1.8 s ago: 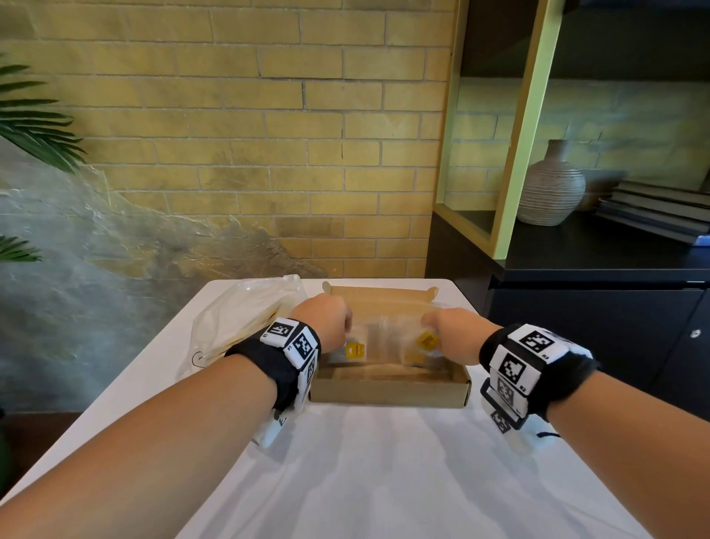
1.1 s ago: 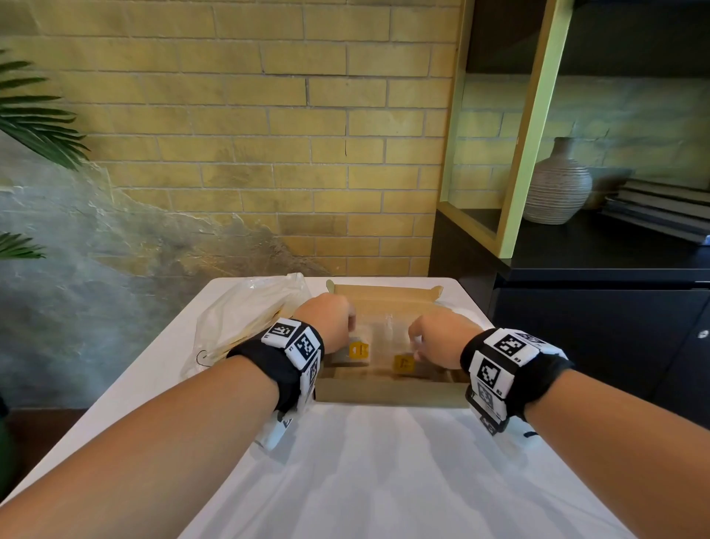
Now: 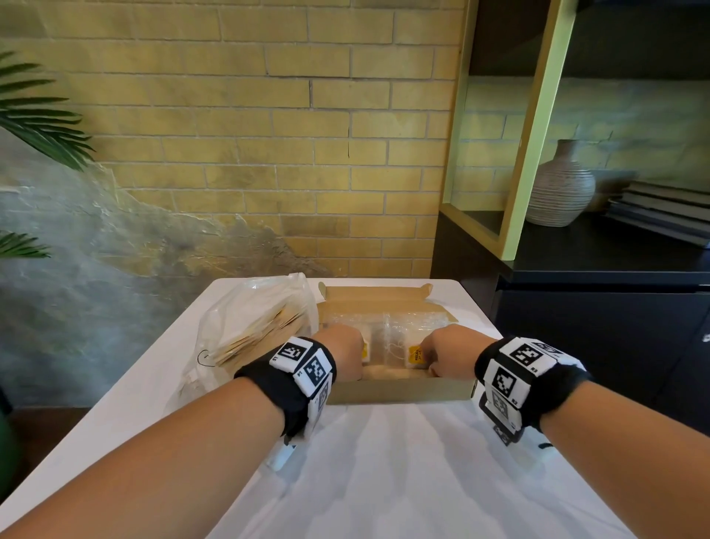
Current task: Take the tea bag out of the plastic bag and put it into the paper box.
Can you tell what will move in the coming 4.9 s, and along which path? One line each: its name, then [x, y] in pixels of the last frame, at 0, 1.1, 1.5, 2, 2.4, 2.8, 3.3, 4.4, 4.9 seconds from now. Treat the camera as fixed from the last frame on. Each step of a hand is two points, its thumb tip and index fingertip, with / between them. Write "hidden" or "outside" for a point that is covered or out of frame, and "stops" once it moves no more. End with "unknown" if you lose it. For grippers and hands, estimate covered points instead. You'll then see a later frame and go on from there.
wrapped tea bag with yellow tag: [365, 351] [342, 347] stops
bunch of wrapped tea bags: hidden hidden hidden [286, 270] [360, 263] [364, 297] [371, 280] [361, 286] [374, 267]
wrapped tea bag with yellow tag: hidden hidden hidden hidden hidden hidden hidden [321, 247] [329, 262]
left hand: [356, 364]/[352, 362] [278, 345]/[265, 334] [258, 303]/[264, 303] [267, 262]/[289, 244] [339, 260]/[348, 243] [357, 284]/[370, 279] [369, 266]/[377, 272] [322, 246]/[326, 239] [330, 261]/[309, 240]
right hand: [432, 363]/[425, 360] [443, 346]/[438, 342] [443, 344]/[436, 340] [407, 309]/[393, 276] [357, 336]/[370, 235] [379, 295]/[364, 272] [363, 293]/[360, 283] [376, 305]/[368, 287] [389, 271]/[386, 265]

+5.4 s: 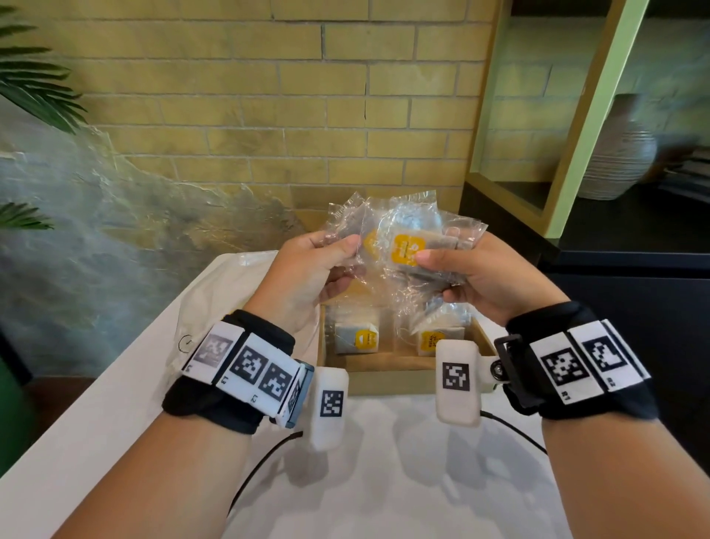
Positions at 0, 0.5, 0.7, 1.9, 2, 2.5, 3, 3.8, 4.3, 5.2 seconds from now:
bunch of wrapped tea bags: [408, 247] [446, 229] [476, 219] [424, 253] [426, 258] [431, 260] [457, 239] [453, 240] [456, 241] [428, 263]
wrapped tea bag with yellow tag: [361, 239] [354, 232] [333, 221] [380, 263] [375, 275] [365, 320] [365, 352] [365, 343] [376, 313] [397, 298]
left hand: [361, 236]/[361, 236] [344, 232]/[346, 241] [324, 220]/[328, 229] [372, 253]/[370, 240] [373, 251]/[378, 244] [372, 299]/[381, 276] [373, 335]/[373, 340] [361, 322]/[372, 321] [360, 299]/[360, 303] [378, 273]/[382, 282]
right hand: [411, 254]/[408, 241] [438, 235]/[439, 227] [467, 223]/[472, 211] [430, 269]/[420, 247] [436, 272]/[425, 247] [438, 273]/[420, 244] [460, 245]/[455, 225] [455, 246]/[449, 228] [459, 248]/[454, 227] [443, 274]/[426, 251]

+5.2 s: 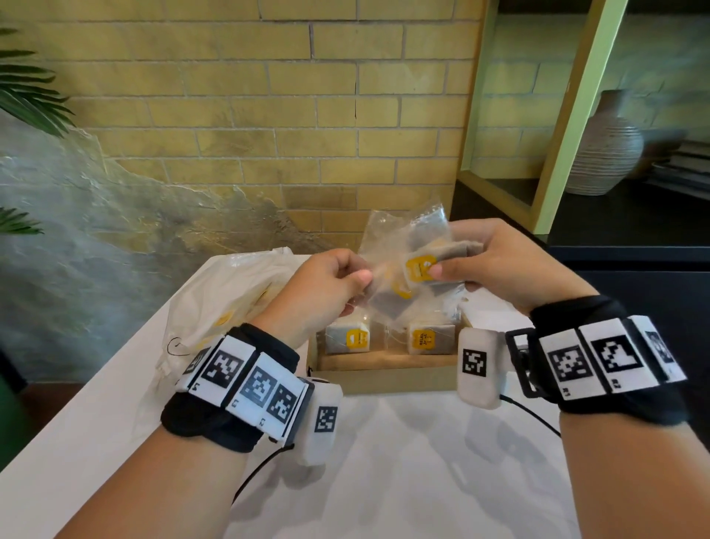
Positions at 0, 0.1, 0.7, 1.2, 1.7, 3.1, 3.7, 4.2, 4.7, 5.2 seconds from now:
bunch of wrapped tea bags: [415, 260] [414, 275] [392, 303] [401, 290] [459, 233] [428, 251] [441, 222] [407, 226] [395, 232] [352, 228]
wrapped tea bag with yellow tag: [385, 296] [383, 314] [378, 346] [377, 349] [357, 329] [347, 342] stops
left hand: [367, 272]/[370, 281] [371, 304]/[373, 304] [359, 343]/[367, 332] [354, 341]/[354, 337] [371, 298]/[378, 300] [409, 289]/[399, 260] [358, 244]/[383, 240] [393, 272]/[403, 240] [368, 231]/[385, 243] [363, 255]/[363, 233]
right hand: [430, 271]/[412, 248] [420, 284]/[404, 267] [401, 314]/[389, 306] [411, 299]/[394, 284] [464, 237]/[456, 214] [430, 262]/[422, 240] [438, 227]/[440, 213] [413, 228]/[416, 219] [411, 234]/[412, 217] [462, 208]/[458, 208]

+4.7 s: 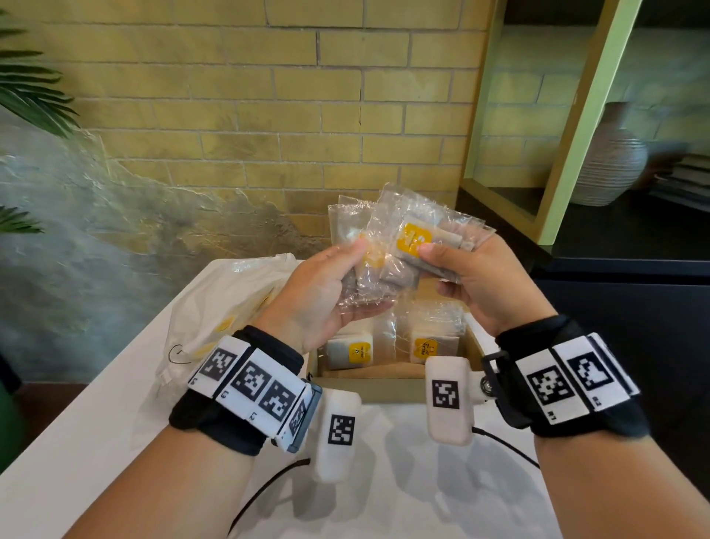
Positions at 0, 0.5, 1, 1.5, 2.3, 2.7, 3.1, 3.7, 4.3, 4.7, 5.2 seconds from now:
bunch of wrapped tea bags: [402, 242] [358, 237] [356, 237] [357, 237] [331, 219] [339, 221] [346, 224] [374, 255] [350, 246] [350, 237] [375, 244]
wrapped tea bag with yellow tag: hidden [461, 224] [428, 243] [443, 220] [436, 362] [440, 362] [433, 356] stops
left hand: [374, 241]/[391, 253] [369, 265]/[368, 242] [366, 262]/[362, 236] [366, 264]/[364, 239] [341, 246]/[335, 222] [346, 251]/[346, 226] [351, 255]/[353, 229] [374, 287]/[376, 268] [350, 270]/[356, 251] [357, 258]/[364, 246] [378, 250]/[386, 252]
right hand: [417, 245]/[419, 227] [469, 220]/[465, 219] [432, 241]/[438, 232] [458, 222]/[463, 227] [444, 340]/[431, 342] [437, 333]/[429, 340] [454, 320]/[443, 321] [406, 227]/[403, 221] [468, 184]/[461, 195] [371, 245]/[363, 265] [388, 261]/[381, 247]

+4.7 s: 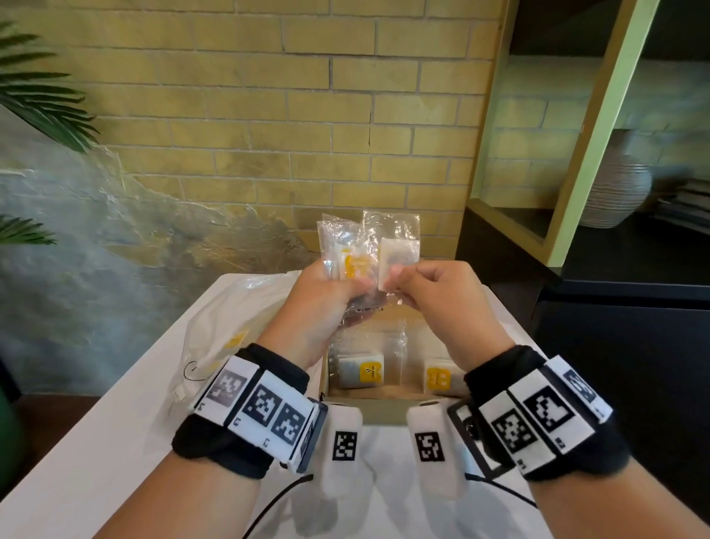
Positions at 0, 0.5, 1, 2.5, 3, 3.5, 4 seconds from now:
bunch of wrapped tea bags: [366, 258] [391, 266] [380, 266] [458, 254] [529, 244] [492, 259] [446, 355]
wrapped tea bag with yellow tag: hidden hidden hidden [397, 274] [371, 386] stops
left hand: [372, 279]/[379, 268] [393, 272]/[402, 274] [383, 276]/[393, 264] [388, 288]/[390, 290] [364, 357]/[382, 356] [355, 356]/[366, 357] [357, 353]/[366, 350]
right hand: [386, 266]/[378, 286] [402, 282]/[395, 267] [412, 266]/[396, 289] [446, 255]/[440, 252] [509, 238]/[510, 224] [478, 256]/[471, 247] [440, 352]/[454, 351]

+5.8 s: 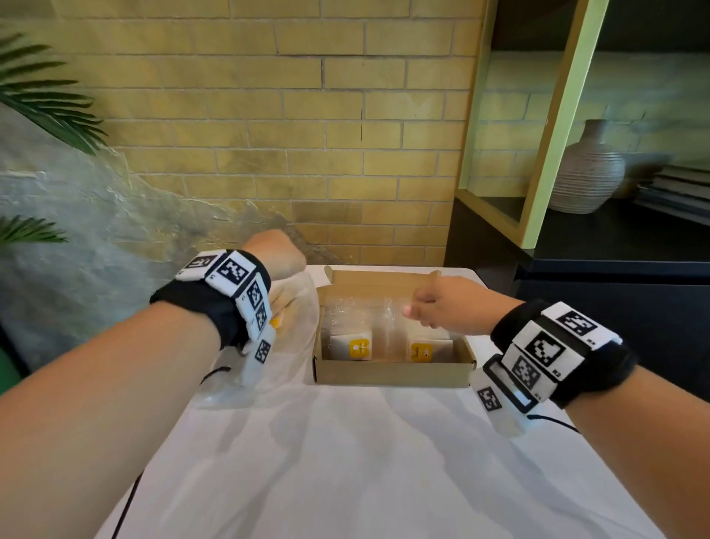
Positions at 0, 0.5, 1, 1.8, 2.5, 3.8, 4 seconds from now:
bunch of wrapped tea bags: hidden hidden hidden [327, 244] [406, 272] [364, 262] [363, 264]
small bunch of wrapped tea bags: hidden hidden hidden hidden hidden [451, 279] [457, 254]
right hand: [398, 307]/[420, 327] [374, 295]/[388, 309] [374, 315]/[379, 323] [349, 310]/[368, 254] [405, 285]/[402, 280] [460, 273]/[449, 262] [472, 251]/[462, 243]

